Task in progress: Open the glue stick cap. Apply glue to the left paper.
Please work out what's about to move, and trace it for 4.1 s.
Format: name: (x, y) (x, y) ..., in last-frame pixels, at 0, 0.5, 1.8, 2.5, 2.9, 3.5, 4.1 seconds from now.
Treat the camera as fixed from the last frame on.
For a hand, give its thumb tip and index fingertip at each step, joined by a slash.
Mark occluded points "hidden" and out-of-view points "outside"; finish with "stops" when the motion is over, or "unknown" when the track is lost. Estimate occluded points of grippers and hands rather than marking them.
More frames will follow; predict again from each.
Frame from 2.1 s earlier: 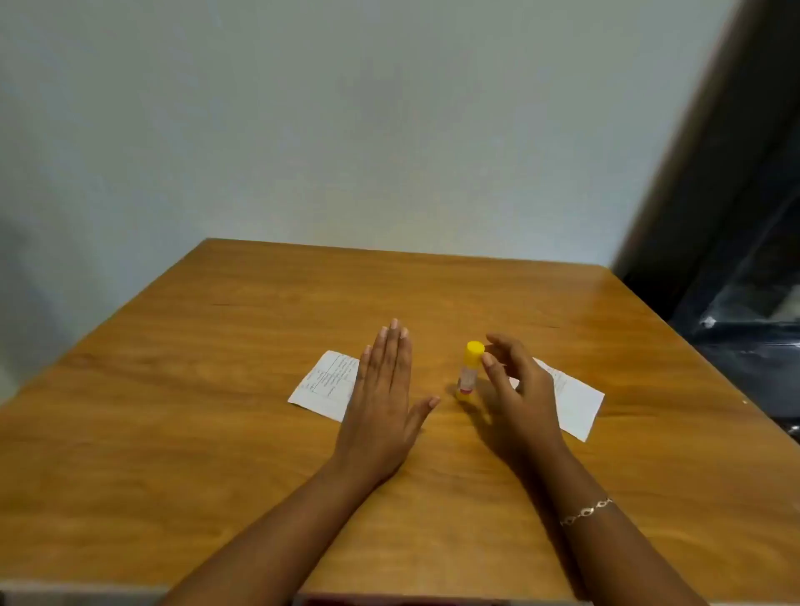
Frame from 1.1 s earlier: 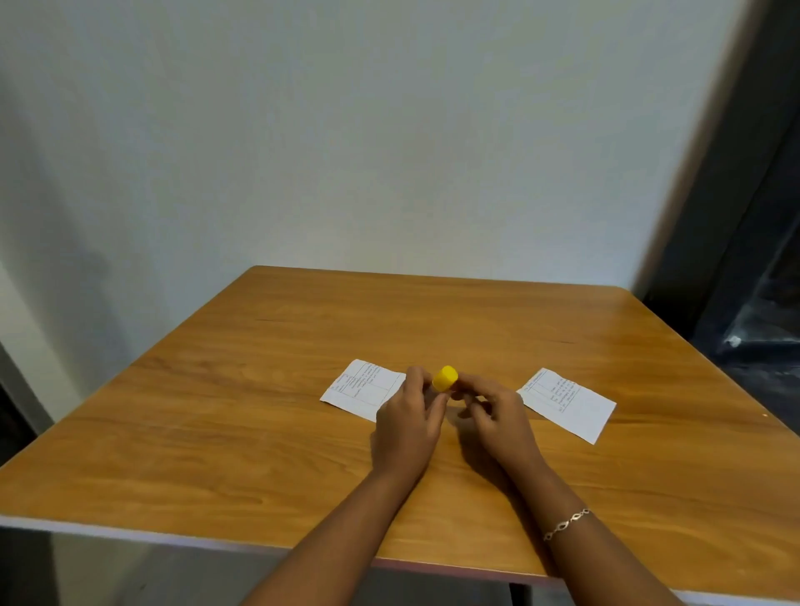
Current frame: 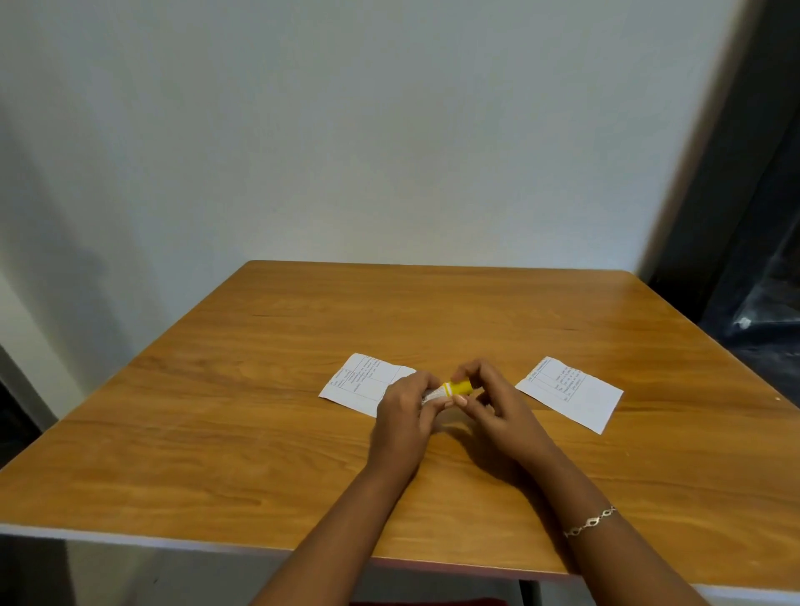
white glue stick: (436, 395) (441, 398) (412, 380) (415, 384) stops
yellow glue stick cap: (461, 389) (466, 392) (496, 394) stops
left hand: (449, 392)/(441, 393) (449, 395)/(445, 383) (423, 390)/(422, 369) (440, 394)/(410, 389) (436, 393)/(436, 375) (437, 393)/(430, 376) (432, 394)/(414, 388)
right hand: (453, 398)/(450, 384) (459, 393)/(454, 391) (489, 406)/(485, 385) (415, 423)/(421, 404) (426, 408)/(424, 404) (419, 415)/(417, 410) (406, 427)/(416, 410)

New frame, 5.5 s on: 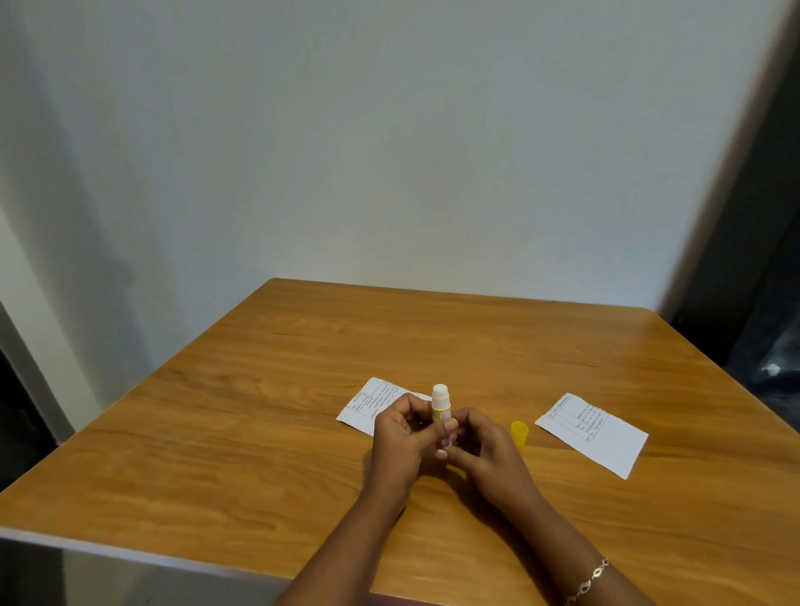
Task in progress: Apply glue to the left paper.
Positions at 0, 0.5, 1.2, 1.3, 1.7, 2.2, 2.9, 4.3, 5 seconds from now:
right hand: (435, 455)/(439, 432) (432, 458)/(437, 419) (436, 458)/(438, 419) (426, 466)/(434, 419) (437, 457)/(437, 416) (435, 459)/(433, 420) stops

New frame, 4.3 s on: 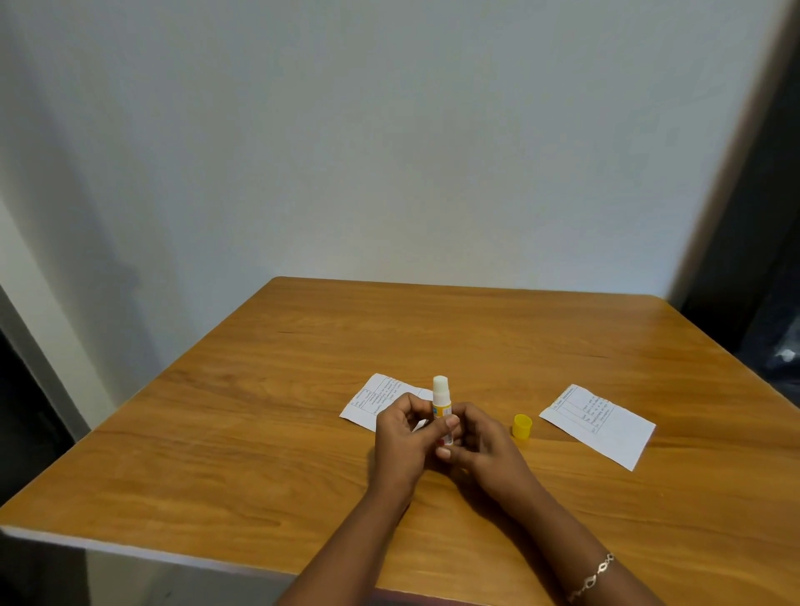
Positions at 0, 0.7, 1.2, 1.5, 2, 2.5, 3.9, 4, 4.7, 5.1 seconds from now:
white glue stick: (442, 410) (445, 411) (443, 408) (447, 409) (470, 406) (473, 392) (365, 377) (369, 378) (417, 367) (426, 364)
white paper with handwriting: (378, 400) (378, 400) (378, 400) (378, 400) (378, 400) (407, 419) stops
left hand: (459, 423)/(440, 418) (457, 424)/(443, 420) (454, 417)/(449, 411) (454, 417)/(451, 414) (431, 388)/(430, 383) (418, 432)/(426, 432) (418, 432)/(425, 426) (418, 434)/(424, 429) (419, 431)/(426, 427) (419, 429)/(427, 424)
right hand: (437, 454)/(434, 419) (430, 455)/(435, 420) (432, 455)/(435, 413) (434, 453)/(438, 416) (452, 424)/(452, 391) (458, 410)/(478, 379) (354, 387)/(357, 389) (360, 385)/(363, 387) (407, 371)/(413, 375) (417, 365)/(425, 373)

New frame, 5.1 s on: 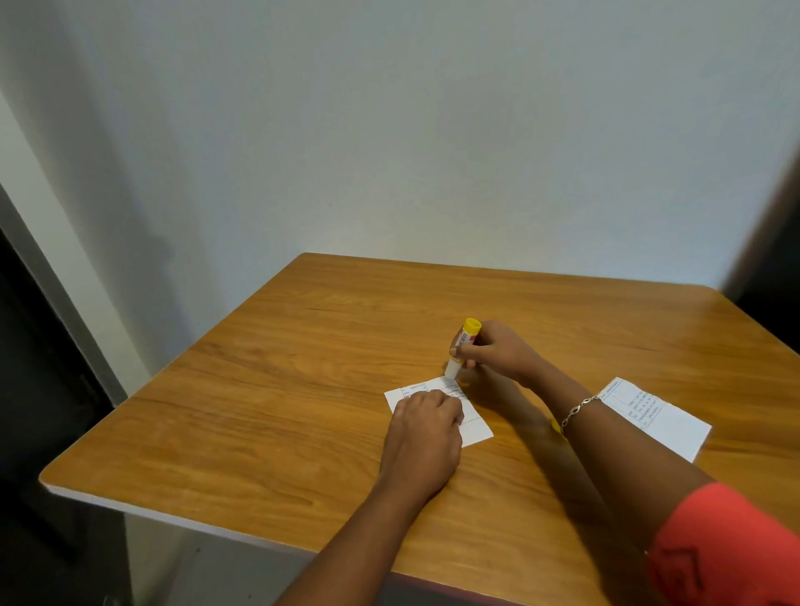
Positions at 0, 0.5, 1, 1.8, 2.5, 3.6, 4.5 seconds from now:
white glue stick: (461, 349) (465, 357) (478, 374) (522, 368) (494, 369) (501, 408) (525, 423)
white paper with handwriting: (442, 405) (442, 405) (442, 405) (457, 423) (465, 431) (465, 431) (454, 437)
left hand: (454, 416)/(461, 411) (455, 415)/(461, 411) (457, 415)/(461, 410) (455, 410)/(465, 402) (463, 410)/(453, 405) (462, 412)/(450, 403) (441, 425)/(461, 415)
right hand: (451, 350)/(460, 358) (453, 358)/(459, 364) (466, 379)/(471, 384) (509, 371)/(503, 365) (481, 376)/(490, 375) (487, 420)/(493, 412) (509, 425)/(508, 420)

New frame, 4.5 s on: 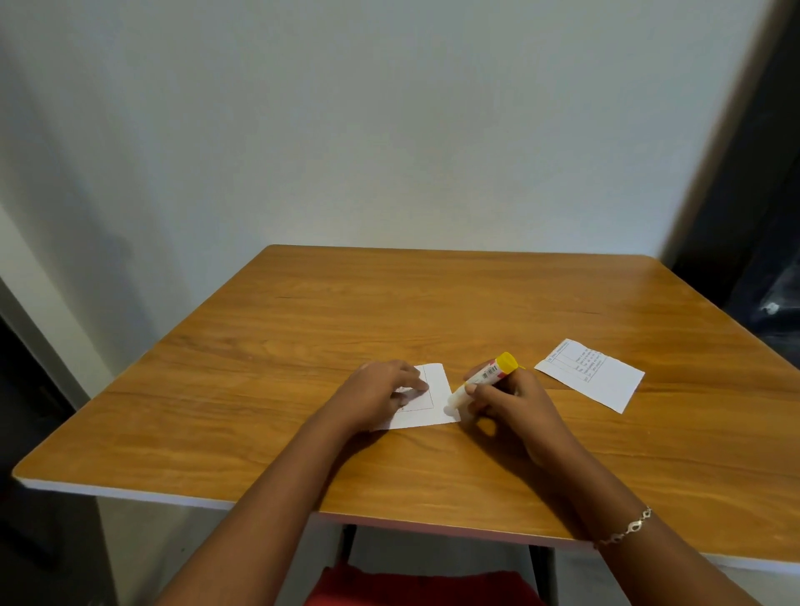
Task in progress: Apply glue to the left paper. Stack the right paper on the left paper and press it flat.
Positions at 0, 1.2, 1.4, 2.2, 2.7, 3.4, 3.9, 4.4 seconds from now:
white glue stick: (482, 380) (462, 347) (462, 351) (436, 397) (506, 364) (514, 327) stops
left hand: (409, 391)/(427, 382) (416, 389)/(411, 382) (418, 386)/(415, 371) (418, 386)/(415, 370) (433, 376)/(429, 364) (442, 375)/(441, 361) (440, 375)/(440, 362) (440, 378)/(439, 368)
right hand: (468, 382)/(466, 378) (457, 351)/(462, 353) (458, 357)/(462, 359) (428, 402)/(436, 405) (508, 354)/(493, 341) (501, 343)/(503, 319) (542, 357)/(545, 337) (560, 357)/(570, 371)

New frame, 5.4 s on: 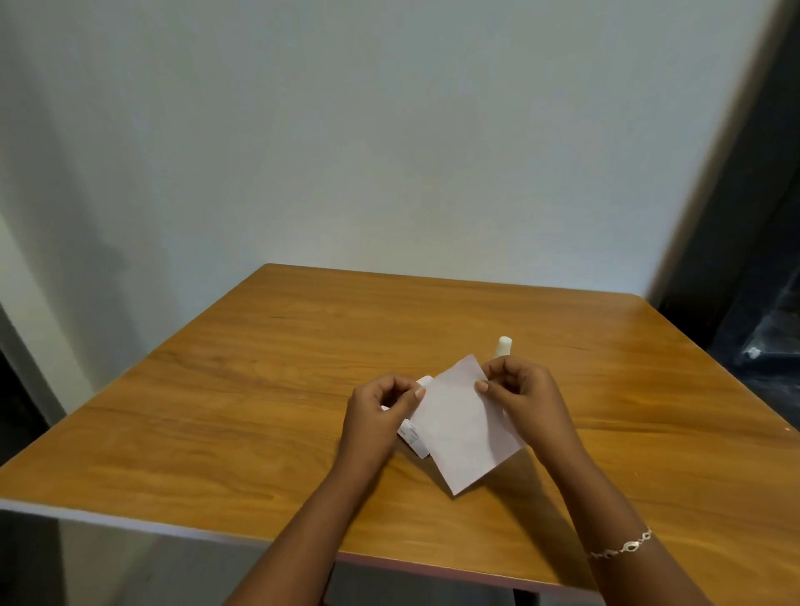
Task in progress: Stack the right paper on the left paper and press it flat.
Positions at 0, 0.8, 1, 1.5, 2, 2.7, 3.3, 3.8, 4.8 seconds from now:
white paper with handwriting: (414, 436) (417, 412) (410, 405) (411, 363) (411, 362) (381, 389) (409, 359) (379, 421) hidden
white paper with handwriting: (462, 424) (480, 430) (469, 434) (423, 414) (423, 410) (419, 430) (421, 407) (418, 402) (415, 402)
left hand: (419, 388)/(423, 398) (416, 408)/(394, 391) (406, 405)/(396, 377) (392, 390)/(380, 358) (379, 380)/(381, 373) (401, 362)/(403, 361) (374, 376)/(379, 369) stops
right hand: (475, 382)/(475, 381) (500, 397)/(496, 391) (488, 397)/(485, 394) (443, 379)/(443, 382) (450, 382)/(446, 384) (434, 392)/(434, 389) (445, 381)/(450, 360) (447, 376)/(448, 364) (444, 379)/(444, 370)

